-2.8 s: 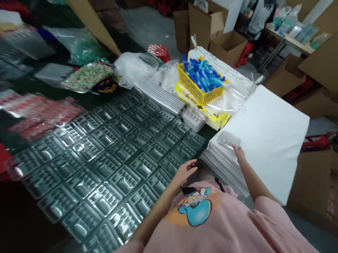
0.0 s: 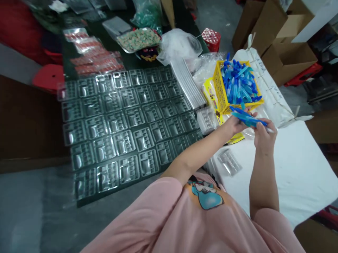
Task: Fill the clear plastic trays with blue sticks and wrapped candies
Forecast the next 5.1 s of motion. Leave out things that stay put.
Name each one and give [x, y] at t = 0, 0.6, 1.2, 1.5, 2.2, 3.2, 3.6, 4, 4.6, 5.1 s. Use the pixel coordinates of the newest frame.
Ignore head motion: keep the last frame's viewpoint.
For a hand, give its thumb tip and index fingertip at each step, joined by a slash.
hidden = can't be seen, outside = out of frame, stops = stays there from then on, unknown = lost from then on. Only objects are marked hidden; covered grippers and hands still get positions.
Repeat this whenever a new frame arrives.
bunch of blue sticks: [247, 118] [187, 158] [175, 157] [175, 154] [169, 141] [164, 145] [159, 147] [162, 147] hidden hidden
blue stick: hidden hidden hidden hidden hidden [171, 135] [178, 124] stops
left hand: [247, 107]/[249, 108] [193, 162]/[194, 157] [181, 160]/[180, 156] [181, 157]/[180, 154] [174, 138]/[175, 138] [169, 141]/[170, 141] [164, 144]/[165, 143] [166, 148]/[167, 145] [174, 163]/[175, 158] [174, 155]/[174, 156]
right hand: [258, 124]/[258, 122] [191, 153]/[192, 149] [202, 141]/[203, 138] [201, 139]/[201, 138] [190, 127]/[187, 124] [177, 140]/[177, 138] [182, 128]/[182, 125] [169, 144]/[169, 143] [188, 149]/[188, 145] [174, 161]/[173, 157]

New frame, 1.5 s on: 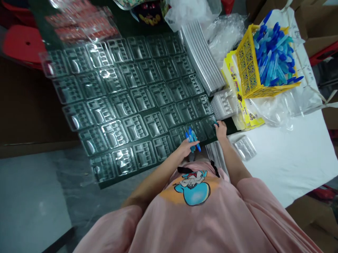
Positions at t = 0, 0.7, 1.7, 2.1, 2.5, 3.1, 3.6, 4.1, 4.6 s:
bunch of blue sticks: [193, 139] [184, 126] [179, 130] [174, 132] [178, 132] hidden hidden hidden hidden
blue stick: hidden hidden [187, 120] [193, 108] stops
blue stick: hidden hidden hidden hidden hidden [186, 146] [188, 141] [187, 134] [185, 136]
left hand: [200, 142]/[197, 139] [191, 123]/[190, 123] [184, 126]/[185, 125] [180, 129]/[180, 127] [183, 133]/[182, 129] [192, 148]/[191, 143] [191, 140]/[191, 141] [183, 150]/[182, 147] [186, 141]/[184, 138]
right hand: [216, 124]/[216, 123] [205, 111]/[202, 108] [192, 125]/[191, 123] [196, 111]/[195, 108] [185, 129]/[183, 128] [203, 134]/[202, 130] [191, 146]/[190, 142] [187, 139]/[187, 134] [193, 127]/[192, 123]

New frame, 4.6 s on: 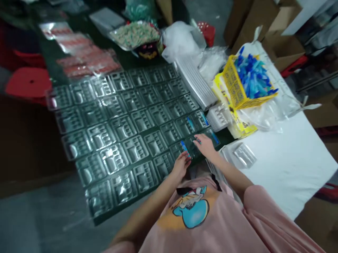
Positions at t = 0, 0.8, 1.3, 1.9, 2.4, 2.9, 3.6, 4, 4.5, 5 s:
bunch of blue sticks: hidden hidden hidden [244, 59] [261, 49] [247, 88] [223, 154] [187, 197] [155, 193] [153, 178]
left hand: [189, 155]/[188, 152] [241, 67]/[231, 63] unknown
right hand: [195, 141]/[194, 137] [240, 68]/[243, 47] [234, 66]/[235, 46] [240, 59]/[238, 57] [266, 37]/[267, 35] unknown

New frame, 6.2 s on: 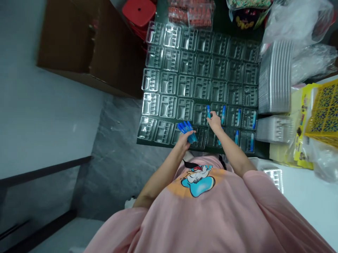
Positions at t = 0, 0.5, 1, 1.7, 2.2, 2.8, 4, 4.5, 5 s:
bunch of blue sticks: [187, 131] [180, 133] [181, 138] [184, 148] [181, 146] [168, 146] [161, 137] stops
blue stick: hidden hidden hidden hidden hidden [184, 137] [176, 137] stops
blue stick: hidden hidden hidden hidden hidden hidden [181, 108] [178, 107] [190, 111]
left hand: [194, 131]/[192, 130] [186, 134]/[185, 133] [186, 140]/[184, 138] [190, 151]/[189, 148] [186, 149]/[184, 148] [175, 148]/[175, 144] [167, 137]/[168, 135] [165, 139]/[166, 137] [164, 138]/[165, 135]
right hand: [208, 119]/[209, 114] [201, 123]/[201, 119] [206, 118]/[204, 115] [203, 144]/[204, 140] [184, 153]/[186, 150] [185, 140]/[187, 137] [186, 110]/[187, 109] [179, 110]/[180, 111] [190, 111]/[192, 111]

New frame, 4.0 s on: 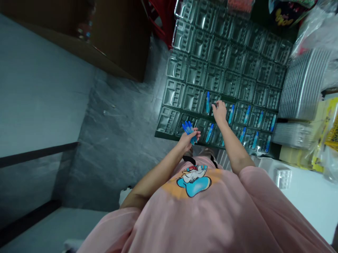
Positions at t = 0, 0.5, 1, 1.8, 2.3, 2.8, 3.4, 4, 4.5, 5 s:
bunch of blue sticks: [190, 131] [186, 135] [186, 132] [186, 127] [177, 130] [181, 134] hidden hidden hidden hidden
blue stick: [208, 102] [205, 100] [217, 106] stops
blue stick: hidden hidden hidden hidden hidden [184, 129] [189, 128] [194, 129] [191, 129] [190, 134]
blue stick: hidden hidden hidden hidden hidden hidden [171, 144] [171, 142] [180, 140] [167, 128]
left hand: [197, 132]/[197, 129] [194, 133]/[193, 131] [193, 133]/[193, 130] [193, 127]/[193, 124] [184, 130]/[183, 126] [188, 135]/[188, 131] [178, 144]/[176, 141] [178, 143]/[177, 140] [185, 142]/[184, 138] [171, 131]/[170, 125]
right hand: [214, 105]/[215, 103] [206, 103]/[206, 105] [217, 106]/[219, 106] [187, 119]/[188, 121] [199, 93]/[202, 92] [185, 127]/[185, 124] [191, 122]/[193, 118] [193, 123]/[196, 116] [190, 123]/[194, 115] [191, 129]/[192, 119]

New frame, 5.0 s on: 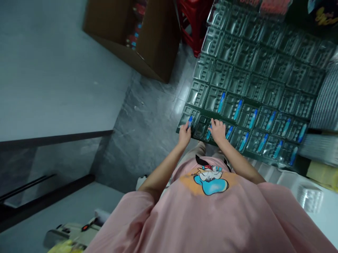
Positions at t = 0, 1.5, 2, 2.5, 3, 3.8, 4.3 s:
bunch of blue sticks: hidden hidden outside outside [311, 163] [284, 139] [271, 140]
blue stick: [209, 133] [216, 124] stops
blue stick: [189, 124] [204, 117] stops
left hand: [192, 127]/[192, 121] [248, 122]/[247, 110] [272, 121]/[268, 113] [337, 139]/[332, 129] [337, 147]/[323, 142] [291, 135]/[291, 134] [275, 135]/[271, 134]
right hand: [210, 128]/[212, 119] outside outside outside [307, 164]/[300, 150] [300, 139]/[291, 135] [316, 103]/[315, 97]

